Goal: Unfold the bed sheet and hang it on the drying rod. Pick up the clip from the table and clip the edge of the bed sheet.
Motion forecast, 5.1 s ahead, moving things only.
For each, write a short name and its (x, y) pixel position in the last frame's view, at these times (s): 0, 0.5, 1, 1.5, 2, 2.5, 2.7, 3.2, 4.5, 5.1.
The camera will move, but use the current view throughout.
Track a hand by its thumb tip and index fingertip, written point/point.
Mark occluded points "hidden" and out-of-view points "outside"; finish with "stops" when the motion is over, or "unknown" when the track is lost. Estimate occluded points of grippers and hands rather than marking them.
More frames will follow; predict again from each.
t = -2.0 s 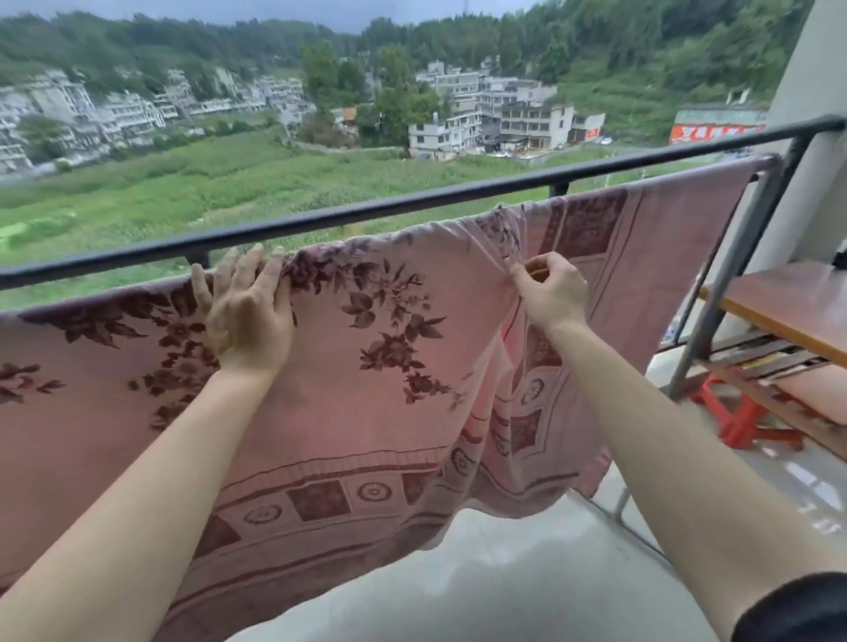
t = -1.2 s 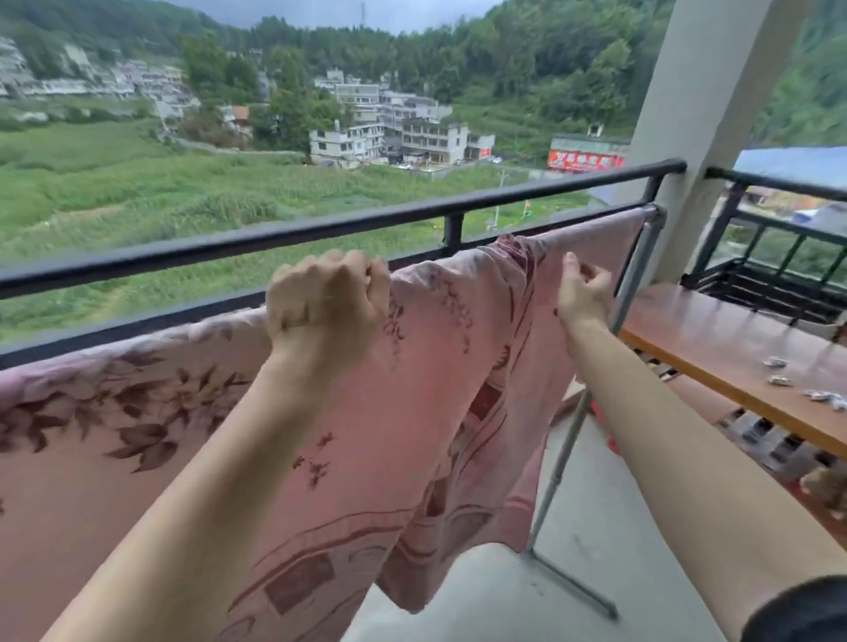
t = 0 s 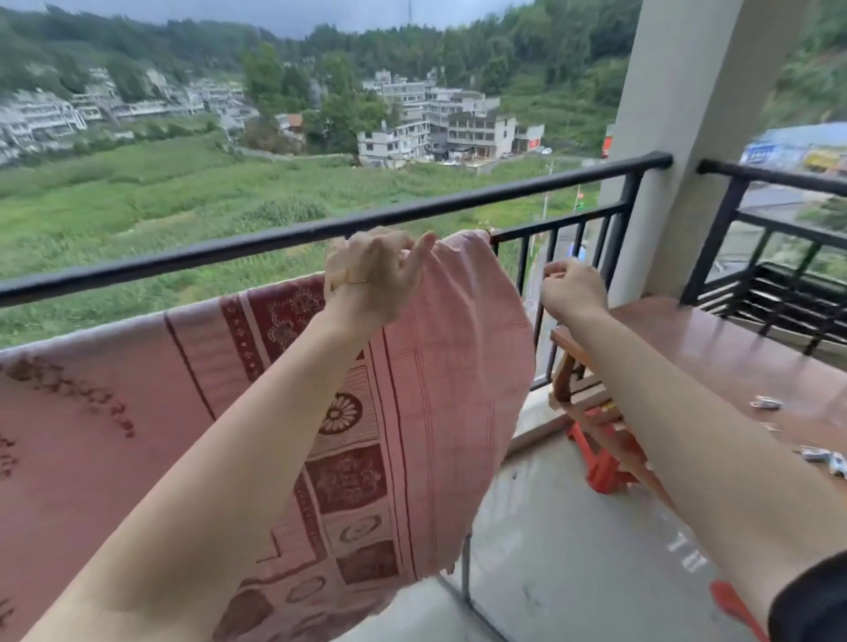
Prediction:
pink patterned bed sheet: (298, 443) (301, 431) (306, 425) (277, 443) (316, 437) (329, 437) (351, 422) (479, 349) stops
pale grey plastic clip: (768, 426) (768, 426) (768, 426) (768, 426) (768, 426) (768, 426) (768, 426) (768, 426) (703, 379) (540, 327)
left hand: (434, 234)/(415, 253) (403, 244)/(397, 253) (415, 246)/(393, 258) (367, 275)/(340, 280) (374, 258)/(340, 274) (386, 252)/(347, 270) (451, 247)/(431, 240) (663, 296)/(647, 274) (688, 406)/(668, 385) (546, 329)/(523, 303)
right hand: (548, 280)/(541, 274) (463, 211)/(468, 250) (521, 274)/(542, 256) (482, 239)/(487, 257) (523, 436)/(543, 459) (524, 275)/(491, 302) (505, 273)/(499, 282) (710, 359)/(716, 353) (715, 383)/(708, 379) (556, 335)/(549, 325)

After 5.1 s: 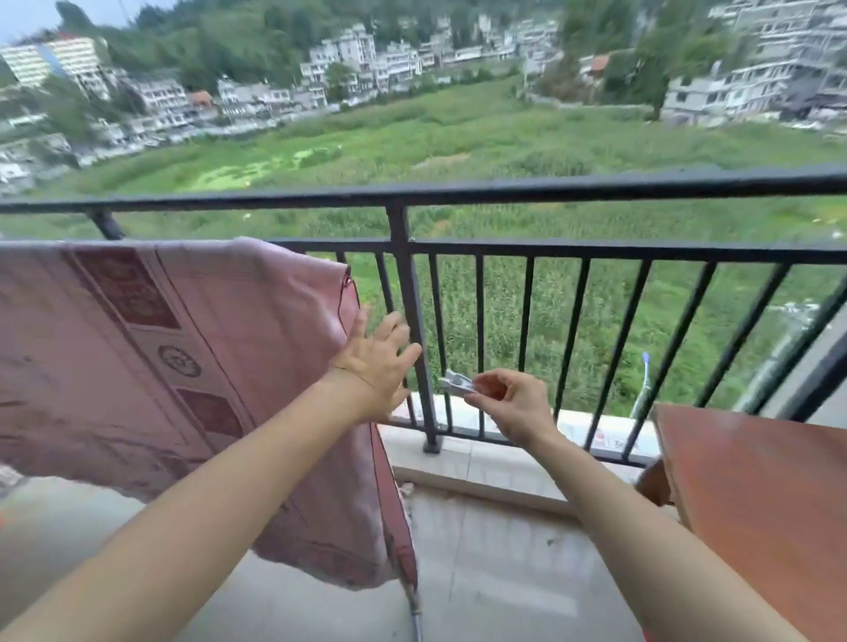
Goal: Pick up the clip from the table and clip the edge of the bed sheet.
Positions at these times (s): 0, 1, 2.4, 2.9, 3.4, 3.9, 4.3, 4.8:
pink patterned bed sheet: (199, 371) (224, 396) (358, 519) (358, 519) (358, 519) (358, 519) (358, 519) (240, 356)
pale grey plastic clip: (457, 384) (367, 320) hidden hidden hidden hidden (344, 324) (344, 324)
pale grey plastic clip: outside outside outside outside outside (761, 608) (570, 486) (439, 506)
left hand: (411, 389)/(415, 344) (352, 288)/(354, 281) (663, 530)/(657, 482) outside outside (703, 589)/(679, 572) (559, 488)/(556, 488) (377, 507)/(385, 493)
right hand: (465, 404)/(473, 388) (389, 326)/(387, 310) outside/(820, 628) outside outside (787, 628)/(772, 626) (581, 477)/(570, 488) (445, 520)/(452, 520)

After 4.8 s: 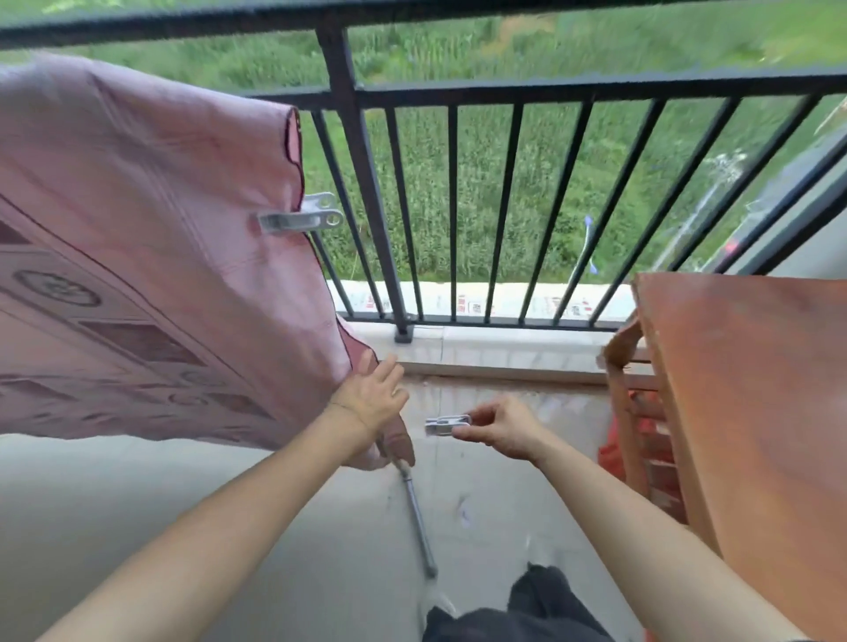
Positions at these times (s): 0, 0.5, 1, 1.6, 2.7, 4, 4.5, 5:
pink patterned bed sheet: (159, 271) (157, 306) (177, 360) (171, 354) (183, 237) stops
pale grey plastic clip: (447, 425) (459, 394) (451, 403) (410, 388) (418, 419) (418, 419) hidden hidden
pale grey plastic clip: outside outside outside outside outside (580, 440) outside outside
left hand: (373, 429)/(379, 411) (377, 384)/(371, 372) (361, 394)/(361, 387) (388, 392)/(384, 385) (654, 458)/(642, 430) (491, 477)/(488, 461) outside outside
right hand: (452, 434)/(459, 433) (456, 410)/(469, 407) (444, 420)/(447, 419) (404, 405)/(409, 409) (710, 533)/(732, 514) (572, 451)/(576, 438) outside outside

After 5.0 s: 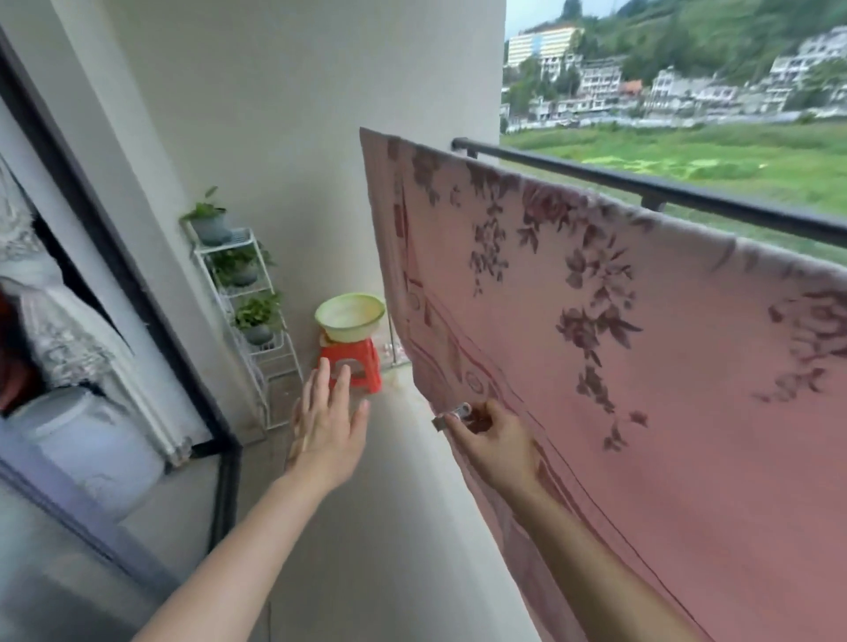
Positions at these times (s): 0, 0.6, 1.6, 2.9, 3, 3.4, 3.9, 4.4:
pink patterned bed sheet: (609, 357) (609, 357) (609, 357) (410, 198) (411, 198) (411, 203) (388, 184) (386, 186)
pale grey plastic clip: (453, 417) (362, 284) (366, 207) (375, 216) (377, 217) (371, 219) (364, 204) (360, 187)
left hand: (363, 398)/(343, 364) (312, 294)/(297, 280) (340, 210)/(337, 206) (378, 198)/(381, 196) (378, 197)/(380, 200) (370, 207)/(372, 212) (370, 170)/(373, 171) (372, 171)/(370, 170)
right hand: (451, 418)/(457, 424) (361, 293)/(370, 294) (366, 210)/(371, 211) (375, 216)/(378, 215) (375, 216)/(380, 216) (370, 217)/(374, 218) (362, 199)/(365, 200) (355, 182)/(360, 180)

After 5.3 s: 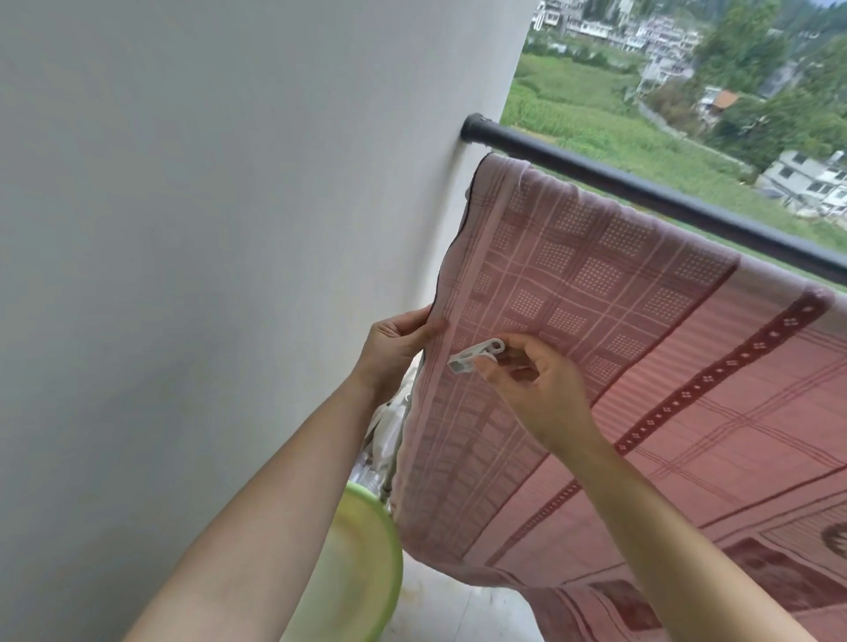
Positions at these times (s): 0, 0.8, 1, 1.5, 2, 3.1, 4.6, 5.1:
pink patterned bed sheet: (629, 404) (590, 416) (586, 410) (574, 404) (489, 329) stops
pale grey plastic clip: (475, 355) (397, 228) (402, 242) (412, 265) stops
left hand: (445, 322)/(446, 310) (432, 301)/(453, 311) (427, 298)/(436, 295) (421, 295)/(430, 292) (404, 372)/(409, 370) outside unknown
right hand: (481, 360)/(486, 344) (380, 211)/(394, 192) (373, 226)/(380, 214) (381, 259)/(391, 241) (490, 376)/(480, 347) outside unknown

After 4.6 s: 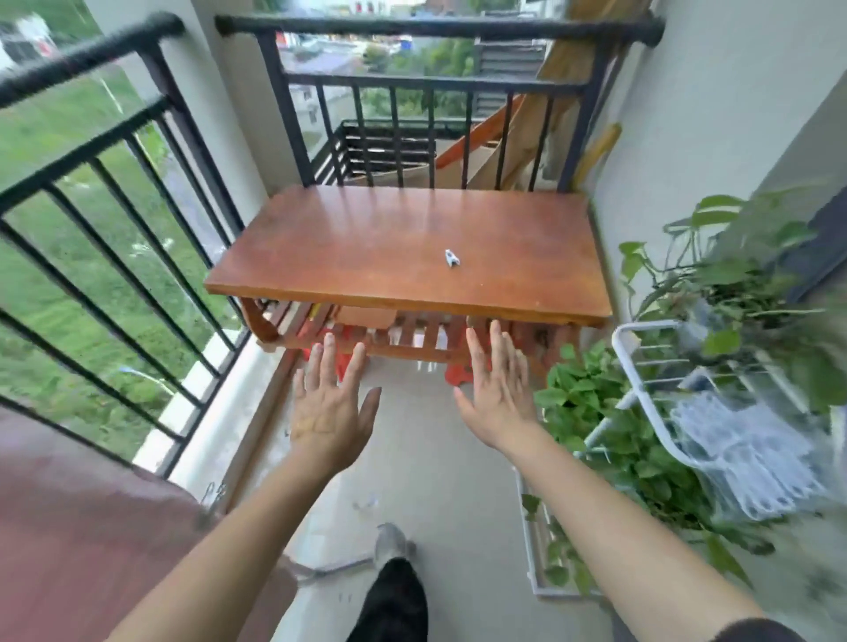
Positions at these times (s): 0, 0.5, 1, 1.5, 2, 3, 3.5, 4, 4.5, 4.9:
pale grey plastic clip: (451, 258) (451, 258) (451, 258) (391, 246) (245, 420) hidden hidden hidden hidden hidden
left hand: (376, 386)/(356, 343) (402, 248)/(392, 225) (410, 281)/(397, 276) (360, 265)/(345, 269) (255, 470)/(255, 490) unknown
right hand: (458, 385)/(478, 326) (459, 252)/(479, 229) (441, 256)/(464, 250) (394, 245)/(394, 244) (257, 419)/(258, 415) unknown

